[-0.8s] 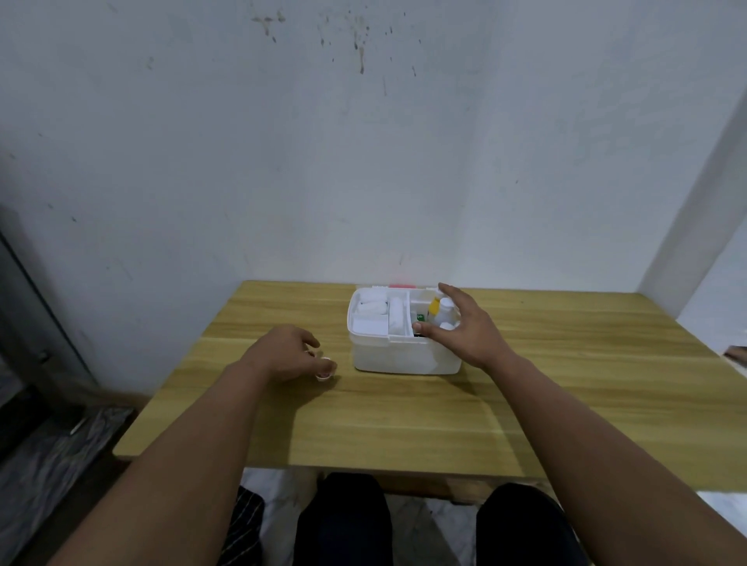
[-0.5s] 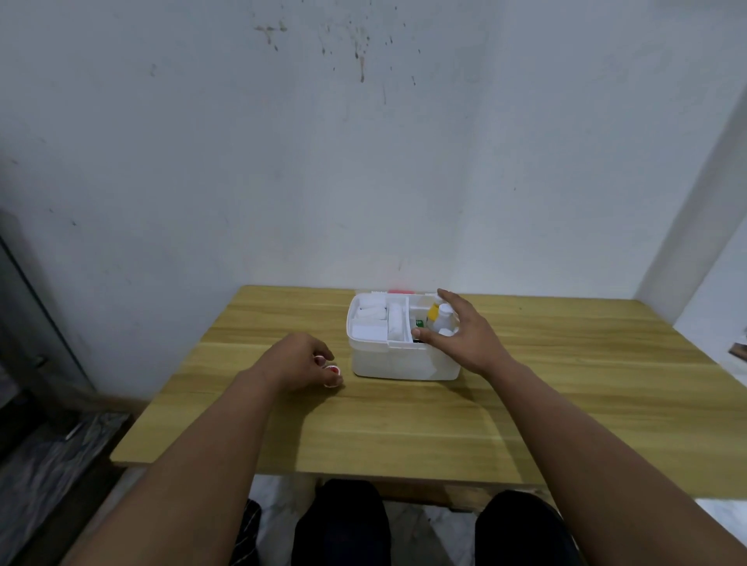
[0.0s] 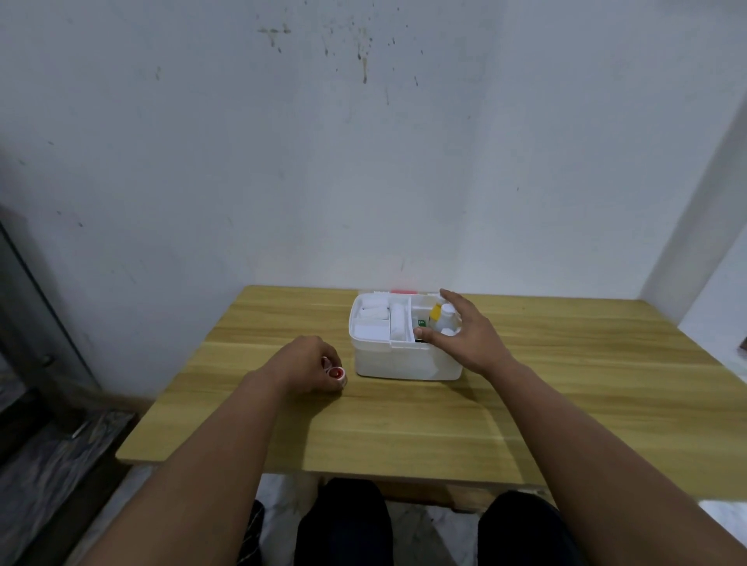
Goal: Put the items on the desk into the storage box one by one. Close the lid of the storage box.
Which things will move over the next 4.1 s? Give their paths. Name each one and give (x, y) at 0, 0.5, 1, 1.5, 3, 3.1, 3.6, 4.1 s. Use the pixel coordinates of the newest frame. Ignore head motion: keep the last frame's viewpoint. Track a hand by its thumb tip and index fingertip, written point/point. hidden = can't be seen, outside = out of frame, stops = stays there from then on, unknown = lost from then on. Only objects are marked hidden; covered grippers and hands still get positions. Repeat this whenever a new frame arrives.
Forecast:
small red and white tape rolls: (334, 371) (342, 305) (380, 317) (379, 332) stops
white first aid box with clear lid and red latch: (406, 338) (406, 338) (406, 338) (406, 338) (406, 338) (406, 338) (409, 335) (412, 305)
left hand: (343, 384)/(339, 371) (347, 319)/(345, 311) (385, 328)/(383, 319) (381, 332)/(372, 328) (363, 263)/(361, 286) (369, 275)/(360, 287) (379, 317)/(366, 297) (380, 282)/(363, 273)
right hand: (418, 330)/(441, 290) (418, 330)/(442, 290) (418, 329)/(442, 291) (419, 329)/(443, 291) (470, 269)/(458, 293) (458, 282)/(454, 300) (441, 320)/(459, 297) (445, 285)/(462, 269)

